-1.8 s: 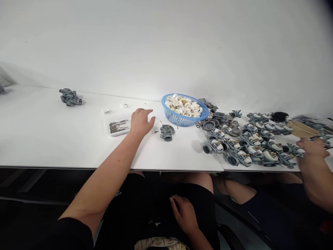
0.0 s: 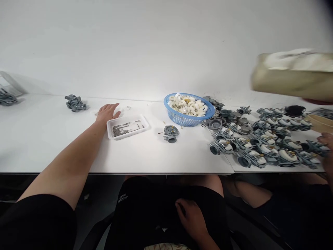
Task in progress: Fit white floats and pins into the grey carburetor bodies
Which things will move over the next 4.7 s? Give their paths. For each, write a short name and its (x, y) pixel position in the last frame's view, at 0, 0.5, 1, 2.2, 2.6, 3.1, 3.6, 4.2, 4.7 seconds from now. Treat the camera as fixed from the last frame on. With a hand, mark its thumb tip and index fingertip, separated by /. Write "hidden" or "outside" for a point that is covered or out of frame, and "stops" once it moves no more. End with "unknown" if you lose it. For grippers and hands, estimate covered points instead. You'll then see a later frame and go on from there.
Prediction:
white plastic float: (127, 108) (124, 112) hidden (142, 104) (157, 111) (159, 117) (154, 114) (110, 109) (113, 112)
left hand: (120, 112)/(119, 104) (126, 113)/(123, 114) (115, 103)/(117, 98) (144, 104)/(142, 102) (151, 112)/(154, 112) (153, 116)/(158, 118) (149, 113)/(152, 115) (112, 111)/(109, 106) (96, 110)/(82, 108)
right hand: (178, 205)/(175, 207) (182, 171)/(181, 171) (179, 205)/(175, 207) stops

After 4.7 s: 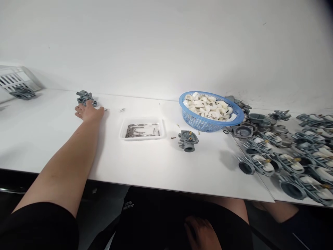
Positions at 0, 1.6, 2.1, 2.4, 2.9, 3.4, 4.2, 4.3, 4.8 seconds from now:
white plastic float: hidden (217, 113) (220, 105) (218, 101) (196, 128) (202, 138) (193, 133) stops
right hand: (188, 224)/(184, 223) (212, 116)/(217, 116) (219, 105)/(223, 109) (216, 100)/(220, 112) (194, 123)/(205, 130) (197, 125)/(204, 141) (193, 125)/(196, 135) (192, 125)/(196, 136) (194, 125)/(201, 136)

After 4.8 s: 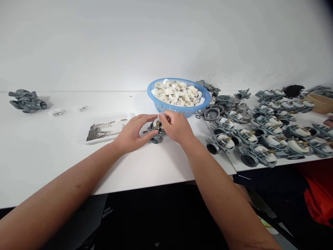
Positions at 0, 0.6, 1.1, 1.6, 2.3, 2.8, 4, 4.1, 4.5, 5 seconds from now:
white plastic float: (158, 124) (157, 124) (156, 123) (157, 126) (154, 127) (153, 125) stops
left hand: (157, 133)/(158, 117) (157, 131)/(159, 118) (158, 132)/(157, 117) (157, 131)/(152, 126) (156, 134)/(153, 122) (155, 135)/(149, 122) (153, 132)/(149, 120) (152, 132)/(148, 120) (152, 133)/(146, 121) (153, 133)/(145, 121)
right hand: (160, 114)/(169, 124) (162, 118)/(171, 125) (158, 118)/(158, 123) (161, 117)/(156, 123) (155, 141)/(152, 124) (151, 142)/(151, 123) (152, 142)/(154, 115) (151, 142)/(154, 115) (151, 142)/(151, 118) (149, 141)/(148, 123)

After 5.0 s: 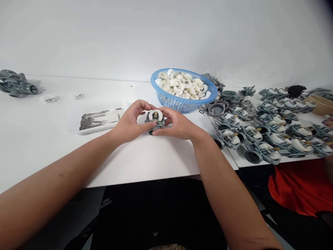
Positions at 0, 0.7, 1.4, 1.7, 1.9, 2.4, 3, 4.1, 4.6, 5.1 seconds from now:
left hand: (158, 125)/(149, 112) (157, 125)/(152, 112) (158, 123)/(157, 114) (159, 122)/(156, 115) (159, 123)/(157, 114) (158, 123)/(155, 114) (158, 124)/(155, 114) (102, 119)/(104, 111) (102, 120)/(105, 114) (104, 118)/(103, 113)

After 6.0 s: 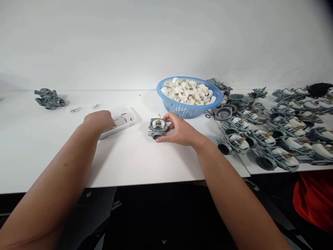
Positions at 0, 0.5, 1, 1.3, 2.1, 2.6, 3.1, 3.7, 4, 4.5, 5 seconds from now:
thin metal pin: hidden hidden (118, 109) (136, 106) (159, 120) (162, 125) (164, 127) stops
right hand: (157, 141)/(162, 122) (157, 141)/(161, 121) (157, 139)/(161, 118) (156, 131)/(161, 114) (160, 120)/(162, 124) (165, 124)/(165, 126) (167, 128)/(166, 130) stops

